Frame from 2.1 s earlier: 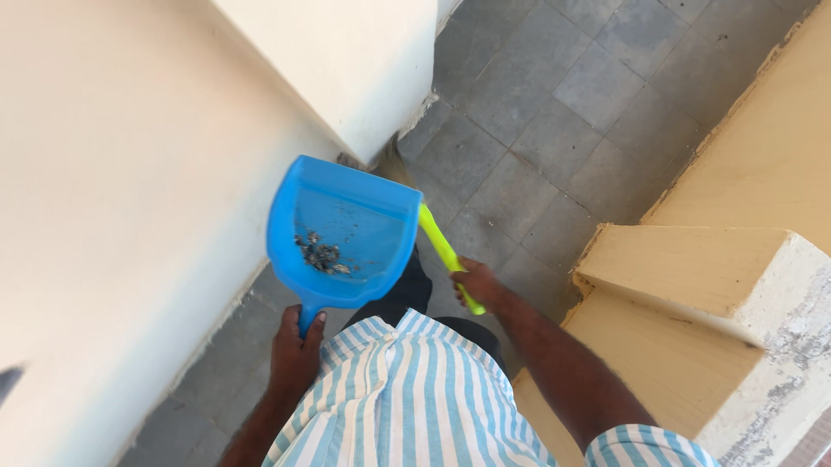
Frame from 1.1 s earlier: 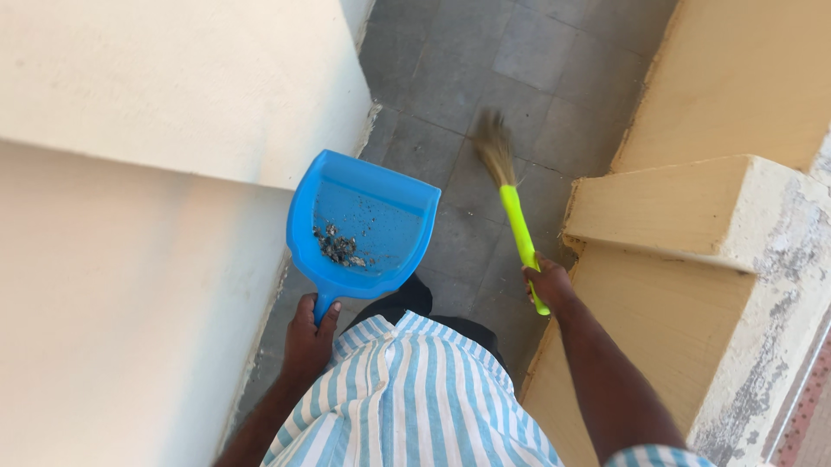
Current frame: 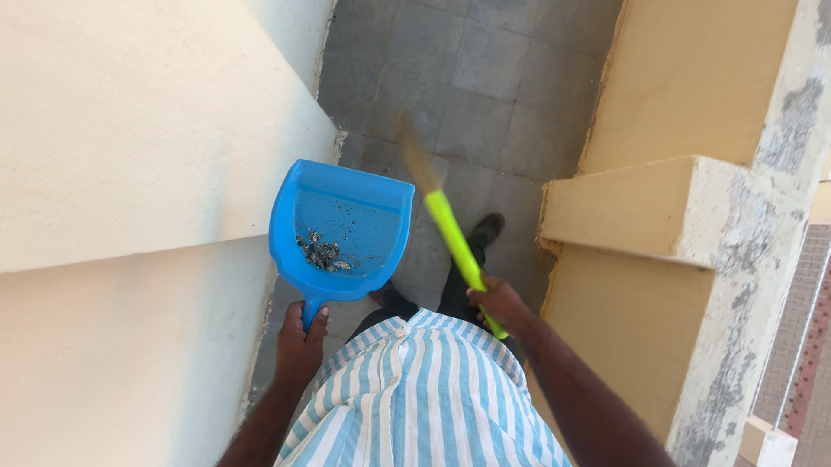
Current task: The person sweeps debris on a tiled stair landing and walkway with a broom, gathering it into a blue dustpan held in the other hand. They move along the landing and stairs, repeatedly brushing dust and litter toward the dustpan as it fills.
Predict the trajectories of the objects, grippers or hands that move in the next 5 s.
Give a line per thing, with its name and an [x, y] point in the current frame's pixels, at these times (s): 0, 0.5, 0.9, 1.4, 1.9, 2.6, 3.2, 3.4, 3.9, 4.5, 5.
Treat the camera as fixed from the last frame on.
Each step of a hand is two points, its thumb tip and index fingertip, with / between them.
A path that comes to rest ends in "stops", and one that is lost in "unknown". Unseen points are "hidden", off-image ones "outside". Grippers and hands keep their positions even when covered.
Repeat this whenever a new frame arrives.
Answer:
blue plastic dustpan: [340, 233] [379, 178] [435, 126] [460, 71] outside outside outside outside outside outside outside
grass broom with neon green handle: [436, 202] [532, 139] [550, 181] [581, 148] [581, 65] [543, 7] [572, 44] [621, 7] outside outside outside
left hand: [325, 310]/[317, 312] [374, 256]/[364, 258] [428, 204]/[417, 208] [439, 140]/[425, 144] [402, 35]/[388, 42] outside/[383, 2] outside outside outside outside/[478, 1] outside/[481, 16]
right hand: [470, 295]/[478, 275] [542, 207]/[545, 199] [578, 218]/[574, 222] [566, 221]/[577, 211] [552, 122]/[554, 127] [519, 66]/[521, 67] [563, 97]/[571, 99] [589, 71]/[607, 72] [624, 34]/[634, 27] outside outside

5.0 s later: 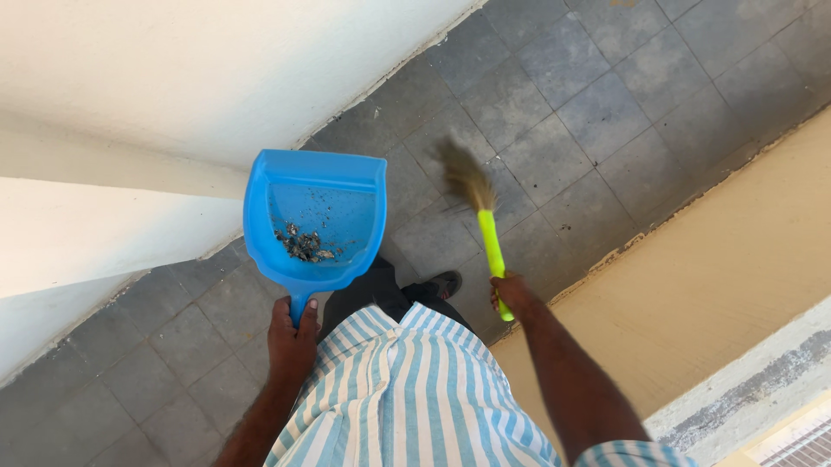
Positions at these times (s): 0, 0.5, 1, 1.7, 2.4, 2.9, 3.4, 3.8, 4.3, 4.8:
blue plastic dustpan: [314, 223] [340, 172] [348, 71] [360, 52] outside outside outside outside [713, 12] [724, 15]
grass broom with neon green handle: [486, 218] [401, 234] [526, 132] [519, 153] [527, 48] [593, 43] [636, 46] [645, 103] [628, 79] [631, 134]
left hand: [313, 304]/[307, 305] [325, 255]/[318, 255] [317, 150]/[309, 152] [318, 120]/[311, 122] [380, 44]/[369, 45] outside outside outside outside outside
right hand: [484, 279]/[487, 282] [420, 258]/[421, 257] [496, 194]/[504, 197] [498, 199]/[500, 205] [495, 91]/[497, 104] [569, 92]/[565, 98] [606, 52]/[614, 69] [590, 84]/[587, 91] [557, 44]/[557, 77] [552, 75]/[552, 109]

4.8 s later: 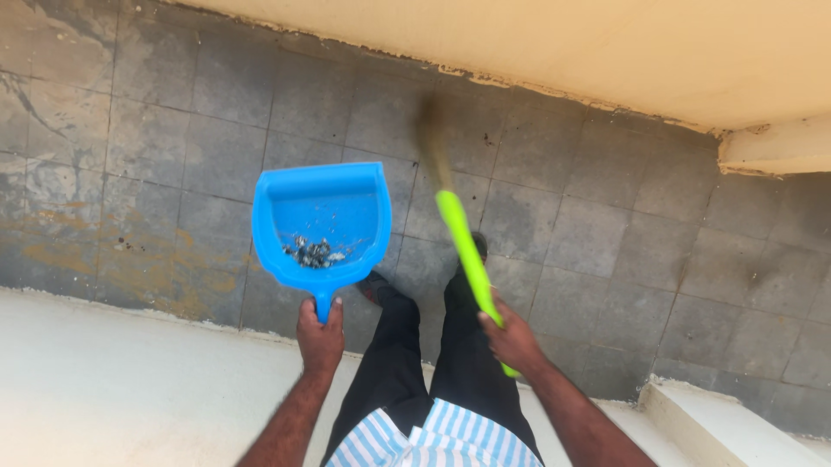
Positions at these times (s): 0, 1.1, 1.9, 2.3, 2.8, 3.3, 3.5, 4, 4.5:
blue plastic dustpan: [322, 228] [380, 211] [401, 222] [444, 219] [510, 229] [548, 229] [533, 227] [487, 227] [414, 233]
grass broom with neon green handle: [448, 201] [511, 240] [529, 265] [648, 381] [626, 298] [780, 380] [758, 330] [626, 248] [611, 268]
left hand: [339, 299]/[328, 308] [388, 290]/[378, 297] [378, 292]/[364, 293] [417, 283]/[401, 283] [486, 287]/[471, 287] [526, 287]/[514, 288] [515, 291]/[501, 293] [473, 300]/[460, 303] [402, 308]/[390, 312]
right hand: [483, 316]/[491, 285] [521, 317]/[526, 312] [532, 365]/[558, 337] [566, 443]/[580, 438] [591, 358]/[590, 358] [723, 378]/[717, 376] [718, 348]/[707, 364] [646, 334]/[643, 310] [603, 383]/[630, 352]

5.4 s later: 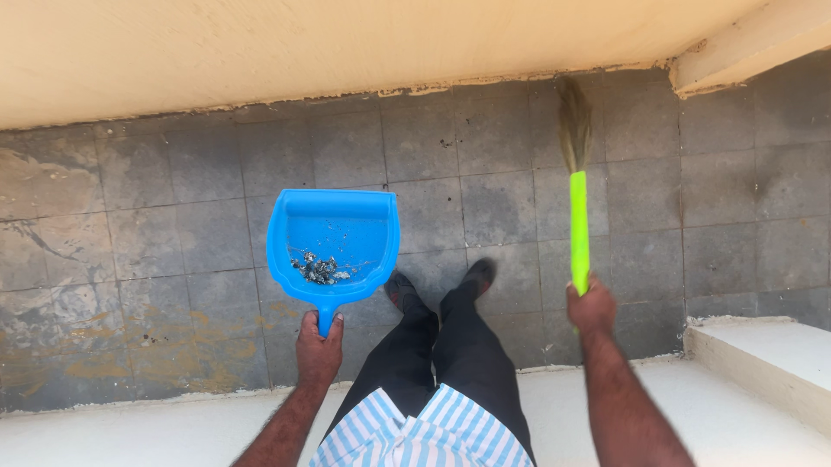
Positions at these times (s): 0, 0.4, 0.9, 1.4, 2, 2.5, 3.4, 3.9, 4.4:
blue plastic dustpan: [332, 249] [376, 237] [419, 200] [409, 193] [406, 191] [388, 206] [315, 223] [279, 310] [291, 314]
grass broom with neon green handle: [578, 180] [539, 179] [545, 199] [560, 197] [543, 231] [519, 177] [462, 214] [420, 241] [345, 224]
left hand: [339, 315]/[330, 321] [374, 294]/[361, 295] [413, 244]/[402, 243] [411, 223]/[400, 216] [400, 220]/[393, 211] [385, 238]/[375, 233] [331, 252]/[317, 248] [303, 348]/[290, 347] [314, 362]/[306, 359]
right hand: [566, 274]/[585, 265] [567, 266]/[591, 252] [567, 273]/[576, 276] [595, 271]/[606, 240] [594, 263]/[600, 232] [578, 244]/[581, 212] [550, 287]/[544, 249] [445, 304]/[452, 299] [406, 318]/[407, 307]

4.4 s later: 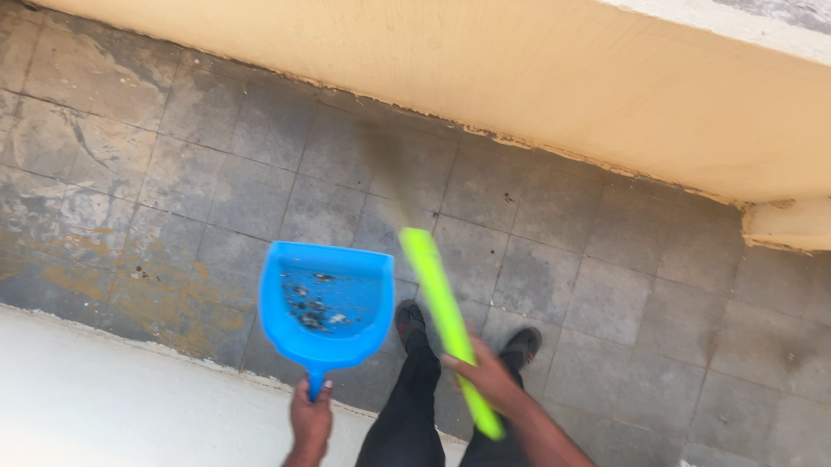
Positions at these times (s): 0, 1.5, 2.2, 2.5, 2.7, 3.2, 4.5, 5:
blue plastic dustpan: [326, 307] [572, 271] [786, 227] [821, 213] outside outside outside outside
grass broom with neon green handle: [415, 239] [708, 295] [763, 302] [814, 254] [828, 285] [779, 335] outside outside
left hand: [332, 367]/[322, 360] [550, 334]/[538, 317] [745, 260]/[720, 240] [778, 232]/[755, 210] [790, 224]/[764, 206] outside outside outside
right hand: [443, 358]/[443, 346] [670, 358]/[671, 358] [706, 346]/[700, 345] [768, 340]/[770, 331] [764, 315]/[745, 315] [751, 392]/[743, 386] outside outside

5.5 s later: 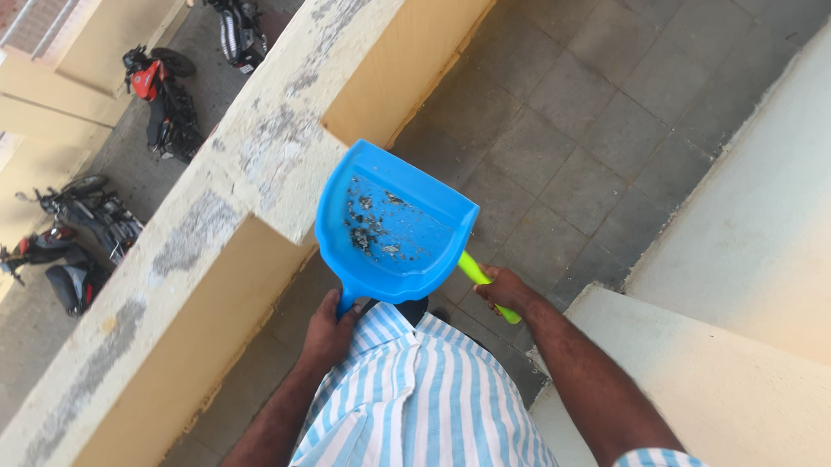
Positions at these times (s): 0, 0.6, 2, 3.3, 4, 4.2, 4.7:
blue plastic dustpan: [392, 226] [418, 184] [455, 175] [522, 26] outside outside outside
grass broom with neon green handle: [465, 261] [469, 248] [538, 194] outside [586, 25] outside outside
left hand: [357, 308]/[347, 293] [375, 255]/[366, 241] [482, 247]/[463, 245] [497, 91]/[481, 87] [523, 21]/[507, 22] [565, 3]/[546, 7] [603, 43]/[585, 51]
right hand: [475, 292]/[479, 267] [502, 302]/[505, 275] [609, 239]/[597, 212] [598, 67]/[595, 64] [641, 59]/[636, 48] [669, 18]/outside outside

